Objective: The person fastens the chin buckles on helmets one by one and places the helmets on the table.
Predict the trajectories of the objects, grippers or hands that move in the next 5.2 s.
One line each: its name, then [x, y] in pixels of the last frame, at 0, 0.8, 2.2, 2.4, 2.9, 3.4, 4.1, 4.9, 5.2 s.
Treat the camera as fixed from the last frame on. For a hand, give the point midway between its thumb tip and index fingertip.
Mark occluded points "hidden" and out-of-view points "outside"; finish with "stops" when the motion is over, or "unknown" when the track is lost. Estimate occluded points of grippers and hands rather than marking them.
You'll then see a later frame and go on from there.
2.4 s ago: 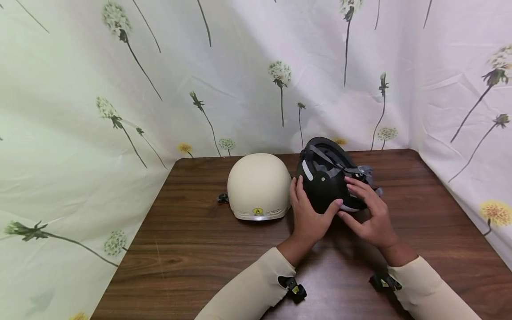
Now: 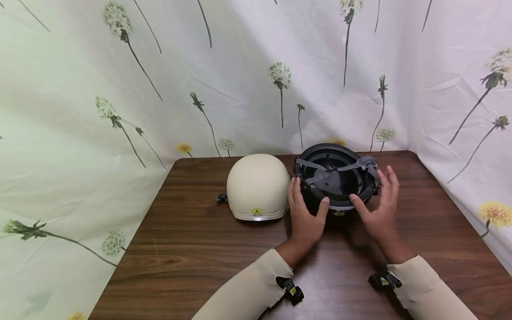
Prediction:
left hand: [302, 187] [301, 184] [323, 163] [327, 165] [330, 168] [328, 171] [328, 162] [325, 150] [327, 158]
right hand: [354, 183] [356, 180] [372, 166] [371, 166] [371, 167] [370, 165] [370, 170] [374, 167] [375, 171]

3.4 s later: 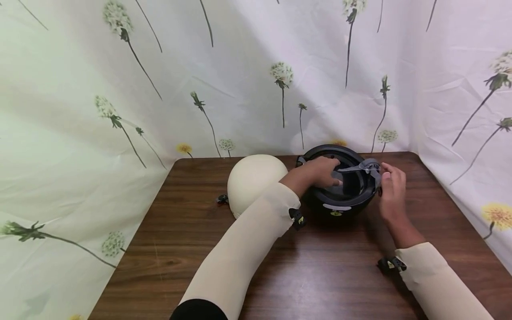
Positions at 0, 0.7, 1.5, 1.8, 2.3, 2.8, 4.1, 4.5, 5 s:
left hand: [330, 172] [330, 163] [327, 151] [328, 159] [328, 161] [330, 167] [328, 163] stops
right hand: [372, 167] [373, 172] [377, 168] [377, 172] [378, 167] [374, 165] [369, 159] [363, 155] [356, 157]

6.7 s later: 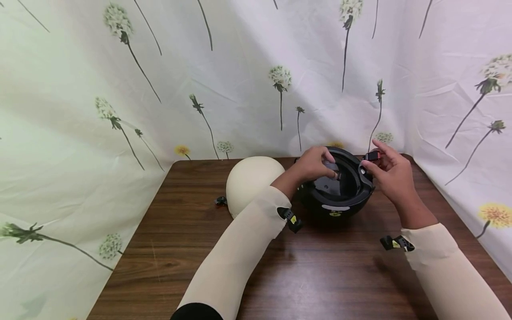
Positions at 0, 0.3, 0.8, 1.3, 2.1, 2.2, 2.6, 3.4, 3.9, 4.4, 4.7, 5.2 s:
left hand: [324, 170] [322, 171] [323, 167] [324, 169] [320, 162] [321, 163] [325, 161] [323, 159] [323, 160] [326, 163] [330, 164] [333, 163]
right hand: [356, 151] [352, 156] [347, 157] [346, 154] [347, 157] [347, 158] [344, 159] [340, 165] [338, 161] stops

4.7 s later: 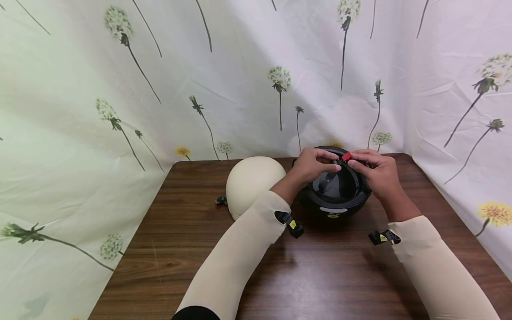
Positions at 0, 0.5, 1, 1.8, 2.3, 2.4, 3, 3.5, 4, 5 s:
left hand: [329, 163] [332, 163] [331, 165] [330, 166] [328, 166] [327, 166] [313, 165] [312, 171] [314, 179] [323, 189]
right hand: [338, 158] [337, 159] [338, 159] [339, 158] [343, 160] [345, 159] [361, 161] [359, 166] [360, 168] [365, 159]

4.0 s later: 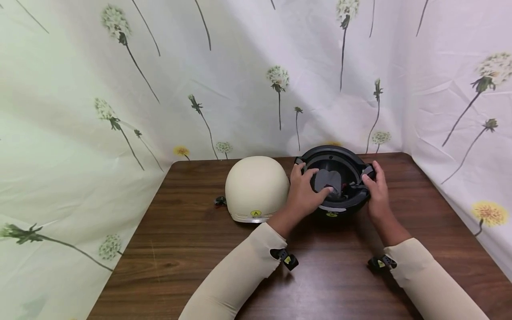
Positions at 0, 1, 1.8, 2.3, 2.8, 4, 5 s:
black helmet: [334, 182] [340, 181] [350, 184] [349, 185] [350, 185] [346, 182] [346, 183]
left hand: [313, 179] [322, 189] [333, 206] [329, 207] [333, 202] [330, 194] [341, 182]
right hand: [359, 167] [364, 158] [363, 153] [360, 154] [360, 155] [361, 163] [354, 164]

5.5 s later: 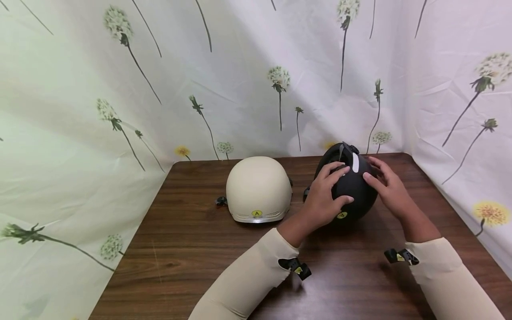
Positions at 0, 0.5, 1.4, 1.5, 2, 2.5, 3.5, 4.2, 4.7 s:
left hand: [341, 182] [337, 178] [323, 170] [322, 169] [320, 171] [320, 174] [317, 186] [313, 191] [311, 192]
right hand: [356, 164] [361, 166] [359, 170] [357, 170] [355, 172] [358, 168] [357, 167] [351, 170] [347, 171]

